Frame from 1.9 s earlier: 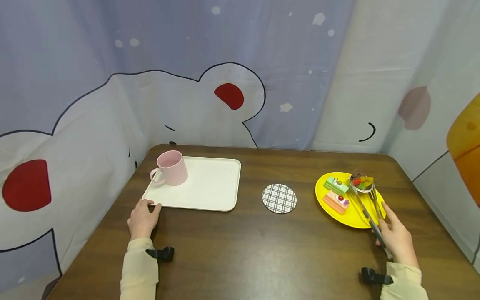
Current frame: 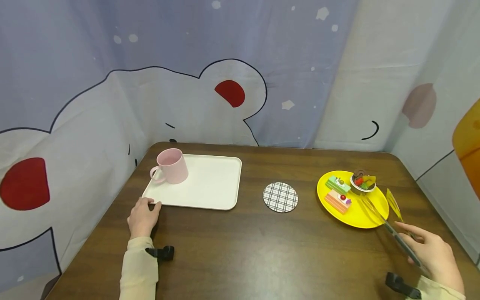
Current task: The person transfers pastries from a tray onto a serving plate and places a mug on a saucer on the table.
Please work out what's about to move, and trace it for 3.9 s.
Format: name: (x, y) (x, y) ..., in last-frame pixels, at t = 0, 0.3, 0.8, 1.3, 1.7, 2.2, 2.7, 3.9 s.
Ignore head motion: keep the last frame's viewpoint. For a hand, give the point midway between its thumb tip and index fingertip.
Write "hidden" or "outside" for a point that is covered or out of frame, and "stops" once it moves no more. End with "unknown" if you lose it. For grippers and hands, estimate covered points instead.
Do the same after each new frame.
metal tongs: (395, 225) (396, 222) (390, 213) (373, 208) (358, 203) (311, 199) (268, 201) (214, 206)
right hand: (393, 224) (396, 220) (385, 214) (364, 211) (349, 207) (308, 206) (267, 208) (213, 212)

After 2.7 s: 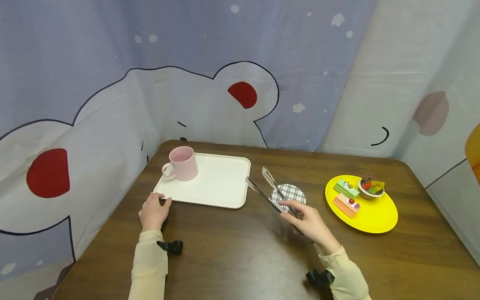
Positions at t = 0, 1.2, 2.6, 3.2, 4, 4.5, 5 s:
metal tongs: (278, 201) (225, 203) (217, 216) (212, 215) (218, 216) stops
left hand: (165, 198) (166, 198) (166, 198) (166, 198) (165, 198) (166, 191) (166, 173)
right hand: (276, 208) (222, 209) (214, 216) (212, 220) (229, 212) (241, 206) (256, 202)

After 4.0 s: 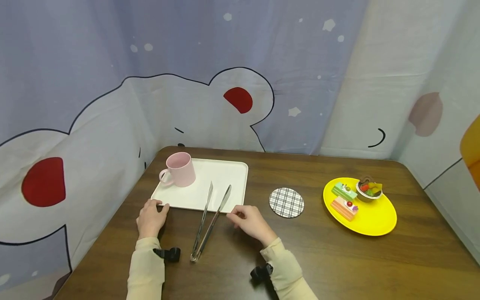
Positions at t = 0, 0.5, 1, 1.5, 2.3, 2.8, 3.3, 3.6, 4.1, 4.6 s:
pink mug: (181, 169) (181, 169) (181, 169) (181, 169) (184, 171) (186, 171) (186, 171) (192, 160) (221, 160) (255, 172)
left hand: (163, 204) (163, 197) (163, 179) (168, 167) (172, 177) (179, 180) (179, 179) (180, 171) (207, 172) (239, 182)
right hand: (227, 217) (238, 210) (253, 206) (291, 197) (343, 206) (356, 223) (361, 227) (368, 229) (372, 228) (373, 228)

